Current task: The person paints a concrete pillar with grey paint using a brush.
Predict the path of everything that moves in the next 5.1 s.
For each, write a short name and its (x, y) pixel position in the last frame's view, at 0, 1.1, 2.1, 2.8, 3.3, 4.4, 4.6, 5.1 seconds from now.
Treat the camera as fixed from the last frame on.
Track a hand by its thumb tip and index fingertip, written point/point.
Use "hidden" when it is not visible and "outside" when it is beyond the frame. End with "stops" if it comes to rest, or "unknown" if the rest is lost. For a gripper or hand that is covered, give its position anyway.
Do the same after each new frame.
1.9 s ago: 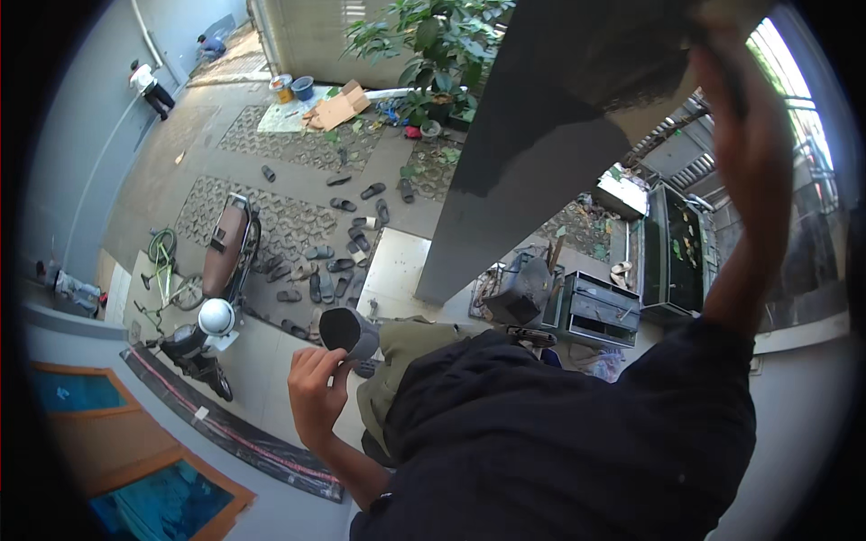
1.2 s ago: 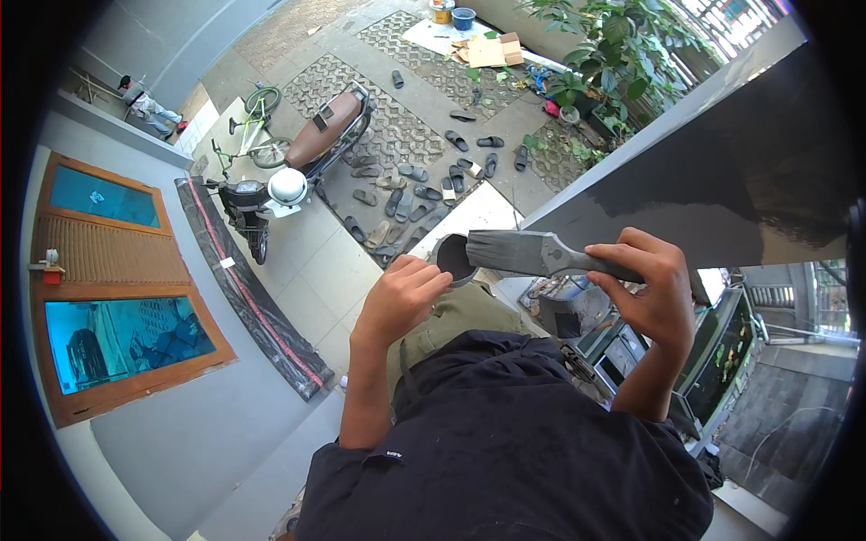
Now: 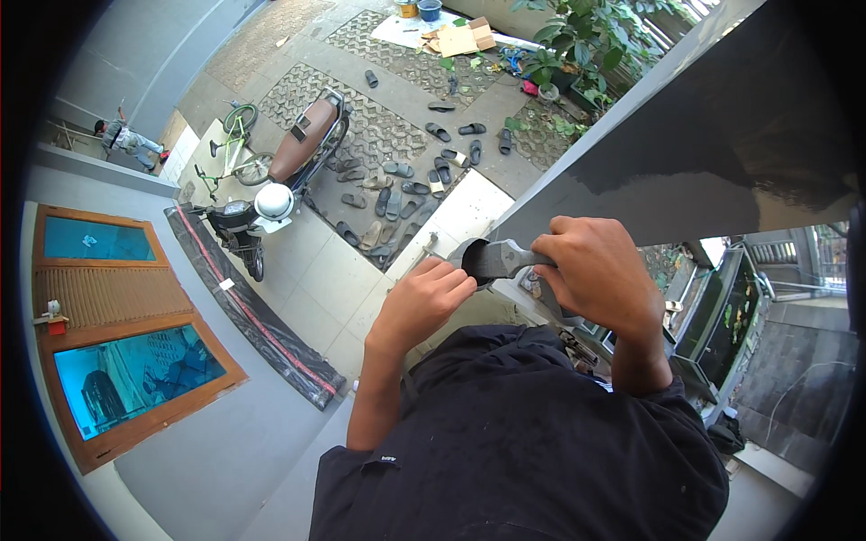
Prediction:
grey paintbrush: (514, 257) hidden hidden hidden hidden hidden hidden (665, 202)
small grey paint cup: (472, 262) (444, 215) (461, 230) (425, 241) (450, 239) (453, 243) (456, 246) (428, 254)
left hand: (460, 295)/(466, 287) (431, 243)/(427, 235) (447, 256)/(441, 249) (414, 266)/(411, 256) (435, 266)/(433, 256) (438, 269)/(438, 260) (443, 272)/(442, 261) (418, 280)/(417, 271)

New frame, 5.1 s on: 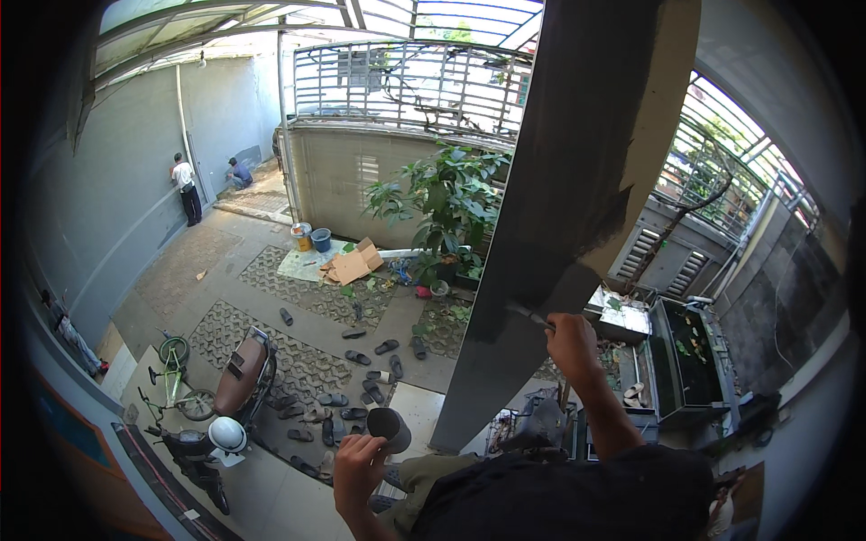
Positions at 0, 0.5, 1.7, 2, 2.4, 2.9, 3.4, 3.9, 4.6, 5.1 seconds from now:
grey paintbrush: (533, 316) (450, 369) (442, 433) (451, 424) (476, 365) (565, 276) (500, 328) (469, 376) (470, 377) (567, 263)
small grey paint cup: (388, 430) (388, 449) (371, 477) (368, 483) (363, 466) (372, 463) (366, 464) (367, 472) (371, 474) (365, 468)
left hand: (388, 451)/(384, 444) (392, 471)/(385, 464) (379, 490)/(374, 485) (384, 498)/(375, 494) (371, 483)/(365, 479) (380, 480)/(374, 477) (374, 483)/(368, 479) (374, 492)/(367, 487) (379, 494)/(372, 488) (371, 486)/(364, 482)
right hand: (551, 329)/(550, 322) (466, 380)/(473, 377) (447, 439)/(453, 436) (459, 430)/(462, 422) (481, 352)/(488, 350) (578, 283)/(579, 274) (505, 369)/(504, 361) (472, 396)/(474, 391) (471, 394)/(472, 391) (575, 273)/(574, 267)

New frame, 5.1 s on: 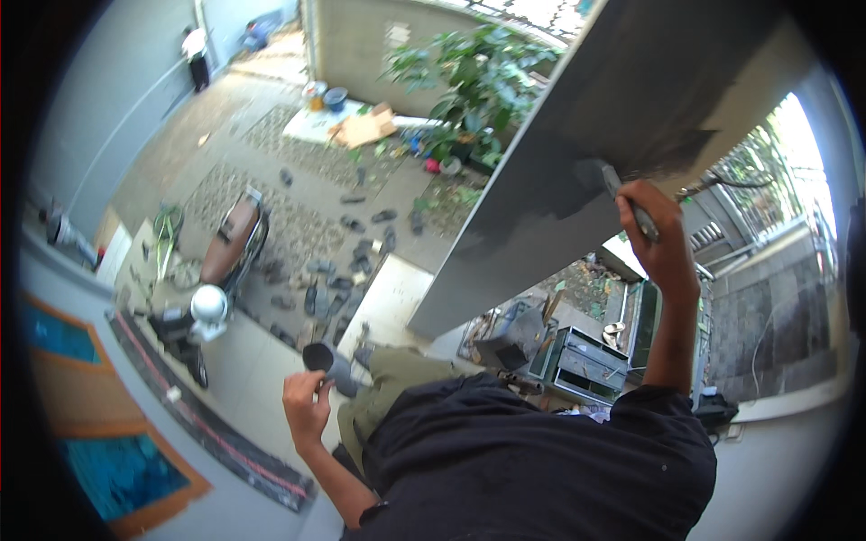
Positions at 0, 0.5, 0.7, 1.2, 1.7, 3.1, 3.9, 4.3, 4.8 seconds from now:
grey paintbrush: (614, 185) hidden hidden (665, 51) hidden hidden (579, 123) hidden (671, 48)
small grey paint cup: (326, 364) (334, 319) (342, 317) (345, 320) (347, 319) (349, 320) (350, 327) stops
left hand: (330, 384)/(322, 380) (331, 342)/(333, 330) (336, 340)/(338, 329) (339, 341)/(343, 331) (341, 341)/(343, 330) (352, 342)/(348, 333) (354, 349)/(348, 343) stops

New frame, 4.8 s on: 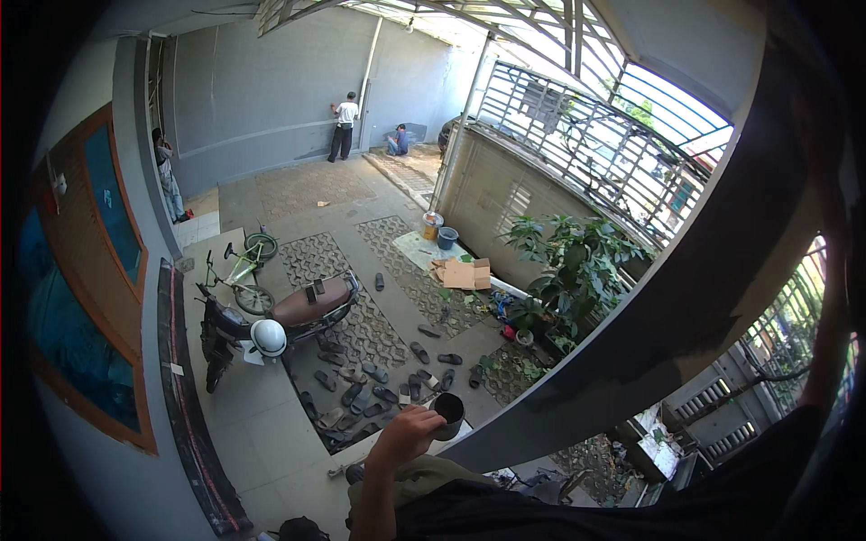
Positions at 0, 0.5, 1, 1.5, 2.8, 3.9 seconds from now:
grey paintbrush: (718, 264) (646, 340) (723, 272) hidden (815, 193) (653, 396)

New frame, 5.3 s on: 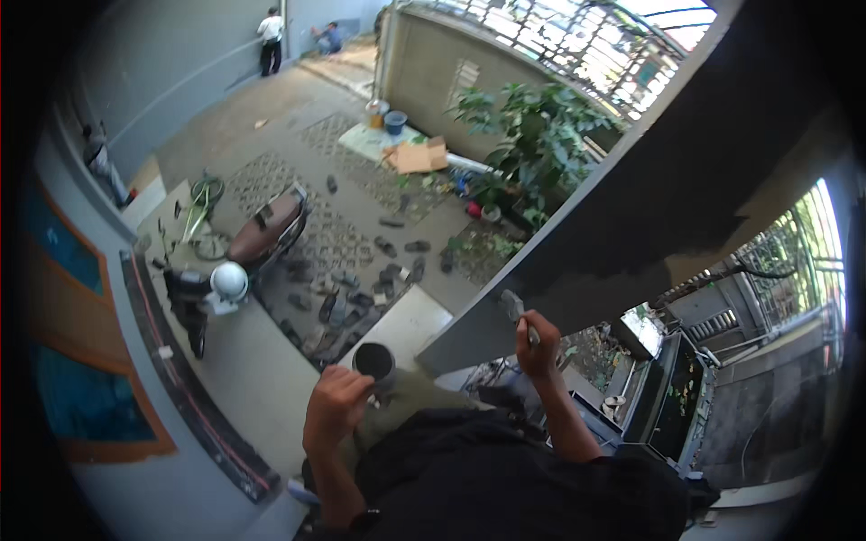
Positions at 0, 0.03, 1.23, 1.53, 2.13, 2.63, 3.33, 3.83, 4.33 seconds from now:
grey paintbrush: (517, 310) (506, 314) (403, 348) (403, 356) (396, 360) (393, 358) (404, 346) (428, 318) (686, 264)
small grey paint cup: (375, 365) (372, 370) (320, 392) (327, 392) (358, 378) (369, 375) (364, 375) (353, 357) (374, 341)
left hand: (372, 391)/(371, 382) (369, 397)/(368, 388) (329, 418)/(323, 414) (334, 416)/(331, 407) (361, 407)/(360, 399) (373, 402)/(372, 395) (367, 403)/(366, 394) (358, 383)/(355, 376) (371, 365)/(367, 360)
right hand: (535, 315)/(534, 316) (518, 317)/(517, 319) (469, 323)/(438, 328) (459, 348)/(433, 342) (412, 356)/(412, 353) (399, 355)/(401, 354) (421, 325)/(420, 333) (481, 283)/(459, 296) (731, 323)/(718, 297)

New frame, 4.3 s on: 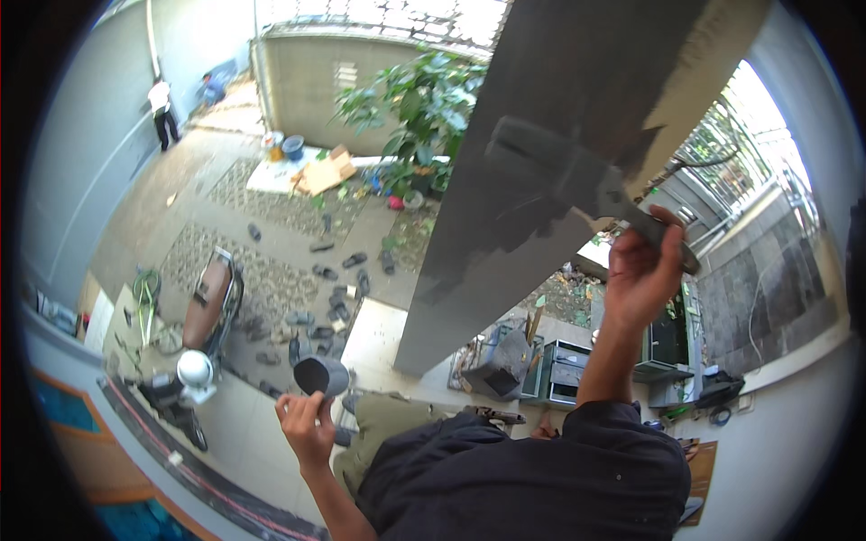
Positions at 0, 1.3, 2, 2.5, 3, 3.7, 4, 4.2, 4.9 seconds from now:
grey paintbrush: (595, 187) (757, 102) (572, 227) (729, 96) (516, 275) (685, 114) (526, 279) (510, 278) (673, 147)
small grey paint cup: (321, 377) (333, 366) (331, 371) (337, 365) (337, 371) (339, 365) (336, 368) stops
left hand: (328, 401)/(321, 398) (336, 389)/(330, 387) stops
right hand: (673, 232)/(647, 209) (733, 155)/(750, 136) (574, 247)/(577, 243) (724, 138)/(721, 121) (513, 292)/(521, 300) (684, 159)/(671, 166) (514, 302)/(521, 307) (503, 302)/(509, 310) (648, 193)/(642, 193)

